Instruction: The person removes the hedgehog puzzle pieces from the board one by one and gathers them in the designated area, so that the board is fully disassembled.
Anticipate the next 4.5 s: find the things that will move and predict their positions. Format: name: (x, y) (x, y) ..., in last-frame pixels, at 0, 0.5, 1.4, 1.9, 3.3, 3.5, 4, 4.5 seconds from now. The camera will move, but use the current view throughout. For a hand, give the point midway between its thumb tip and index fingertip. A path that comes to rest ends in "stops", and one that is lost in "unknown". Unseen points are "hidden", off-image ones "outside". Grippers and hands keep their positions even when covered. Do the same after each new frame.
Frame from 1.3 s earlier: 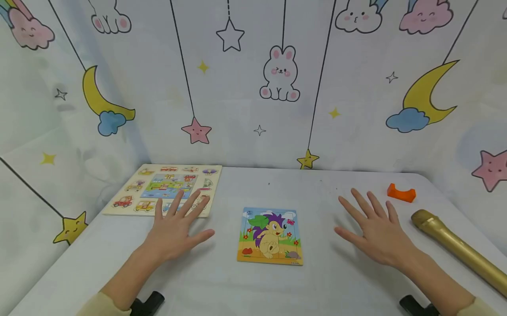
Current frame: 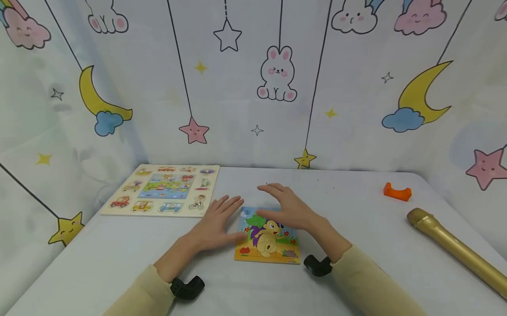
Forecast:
blue sky and green leaf corner puzzle piece: (251, 218) (251, 218) (251, 218) (252, 216) (307, 200) (309, 205) (309, 210) (308, 211)
right hand: (259, 201) (248, 213) (250, 221) (249, 219) (305, 195) (307, 200) (306, 206) (307, 207)

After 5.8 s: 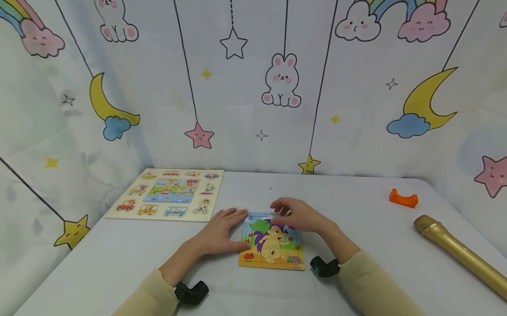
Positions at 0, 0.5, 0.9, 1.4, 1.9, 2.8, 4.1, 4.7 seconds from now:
purple spikes and leaf edge puzzle piece: (270, 222) (272, 222) (272, 221) (272, 219) (273, 217) (315, 210) (329, 217) (333, 216)
right hand: (274, 216) (271, 226) (271, 224) (271, 220) (272, 218) (318, 204) (333, 214) (329, 206)

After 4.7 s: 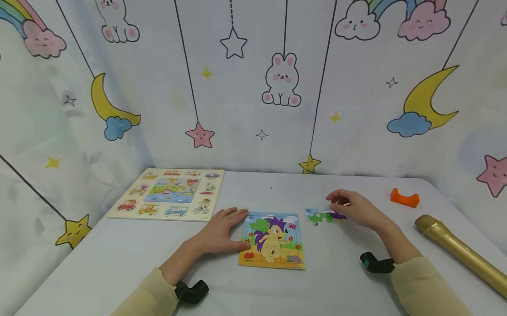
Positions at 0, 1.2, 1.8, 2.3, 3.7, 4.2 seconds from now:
cloud and pink butterfly corner puzzle piece: (288, 225) (289, 224) (289, 220) (295, 215) (355, 218) (353, 219)
right hand: (329, 205) (286, 227) (286, 220) (296, 209) (351, 214) (353, 215)

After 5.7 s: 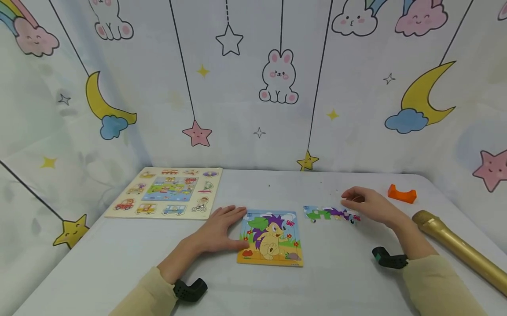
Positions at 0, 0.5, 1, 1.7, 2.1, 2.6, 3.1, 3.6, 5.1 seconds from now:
red flower and purple spikes puzzle piece: (253, 235) (253, 235) (253, 235) (252, 235) (252, 233) (279, 209) (315, 225) stops
right hand: (342, 202) (281, 208) (258, 231) (258, 229) (257, 229) (284, 207) (319, 220) (319, 225) (321, 228)

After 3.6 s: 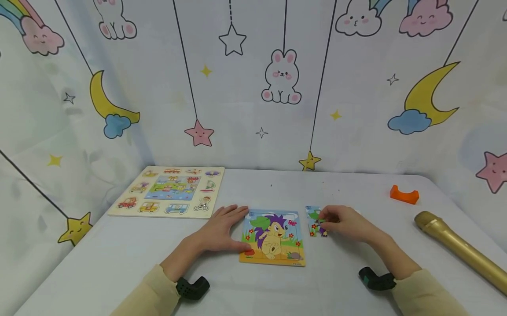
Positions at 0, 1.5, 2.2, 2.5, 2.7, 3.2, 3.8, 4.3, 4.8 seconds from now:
tan hedgehog body puzzle piece: (273, 235) (273, 235) (273, 235) (273, 235) (272, 234) (273, 233) (274, 226) (290, 219) (330, 226)
right hand: (321, 225) (323, 228) (279, 218) (271, 230) (272, 230) (273, 228) (270, 223) (290, 209) (333, 213)

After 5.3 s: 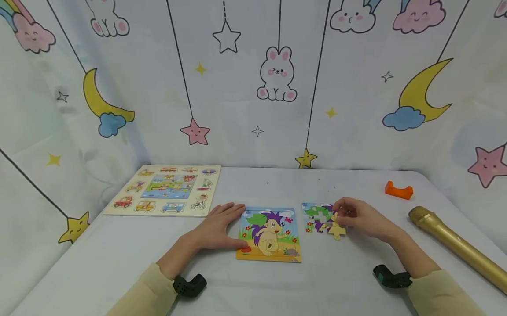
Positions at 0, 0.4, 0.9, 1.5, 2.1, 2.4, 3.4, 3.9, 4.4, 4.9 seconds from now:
right hand: (336, 217) (335, 218) (335, 223) (335, 229) (308, 219) (286, 224) (282, 230) (283, 229) stops

